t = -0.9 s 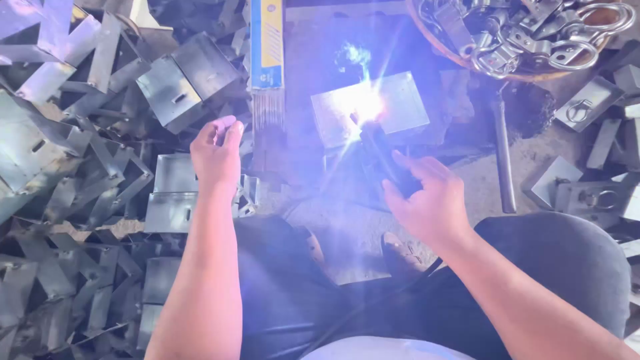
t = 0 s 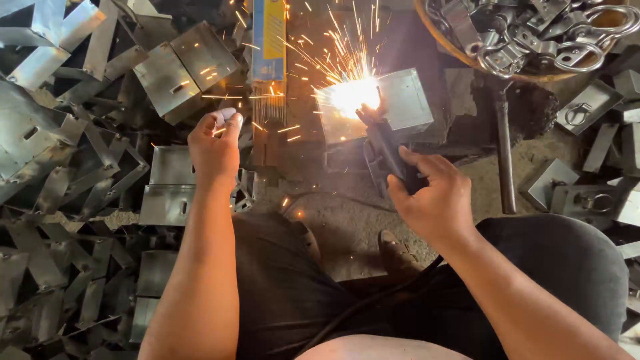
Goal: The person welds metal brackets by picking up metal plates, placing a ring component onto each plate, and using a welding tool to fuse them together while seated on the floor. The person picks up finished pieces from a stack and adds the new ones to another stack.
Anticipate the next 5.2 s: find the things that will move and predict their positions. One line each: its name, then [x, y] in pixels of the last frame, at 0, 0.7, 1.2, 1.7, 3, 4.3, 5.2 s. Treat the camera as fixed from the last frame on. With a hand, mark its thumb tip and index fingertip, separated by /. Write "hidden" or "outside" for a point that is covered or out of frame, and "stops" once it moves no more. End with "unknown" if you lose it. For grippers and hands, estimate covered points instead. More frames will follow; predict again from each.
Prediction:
black welding electrode holder with cable: [390, 155] [477, 115] [498, 130] [537, 175] [537, 200] [451, 331] [424, 321]
long thin welding rod: hidden hidden hidden [290, 283] [423, 239] [408, 214] [385, 208]
left hand: [237, 117]/[235, 114] [253, 134]/[242, 135] [216, 235]/[203, 237] [304, 211]/[297, 211] [441, 236]/[455, 226] [438, 279]/[438, 261] [435, 272]/[432, 251]
right hand: [393, 178]/[402, 149] [499, 122]/[468, 110] [479, 181]/[479, 126] [513, 192]/[544, 165] [518, 218]/[523, 210] [436, 347]/[473, 296] [418, 342]/[432, 281]

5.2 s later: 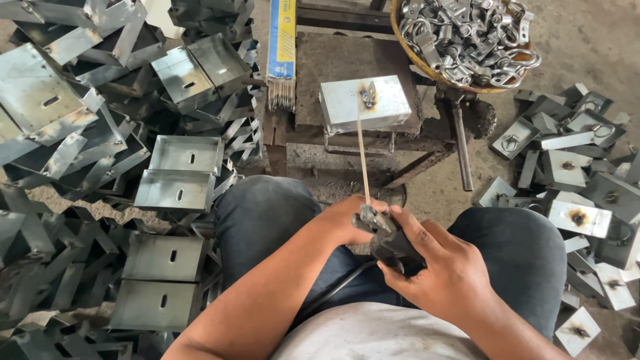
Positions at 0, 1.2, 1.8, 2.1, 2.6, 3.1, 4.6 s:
black welding electrode holder with cable: [390, 240] [384, 227] [386, 225] [381, 231] [412, 216] [561, 286] [513, 300]
long thin welding rod: [362, 152] [362, 152] [359, 151] [358, 150] [494, 156] [565, 159] hidden
left hand: [390, 233]/[386, 222] [387, 229]/[395, 226] [381, 234]/[385, 228] [381, 241]/[382, 227] [382, 223]/[384, 206] [330, 137]/[311, 88] [288, 121]/[277, 105]
right hand: [384, 266]/[397, 201] [383, 257]/[391, 196] [382, 255]/[391, 196] [378, 259]/[387, 200] [395, 240]/[427, 189] [582, 296]/[571, 293] [534, 276]/[527, 273]

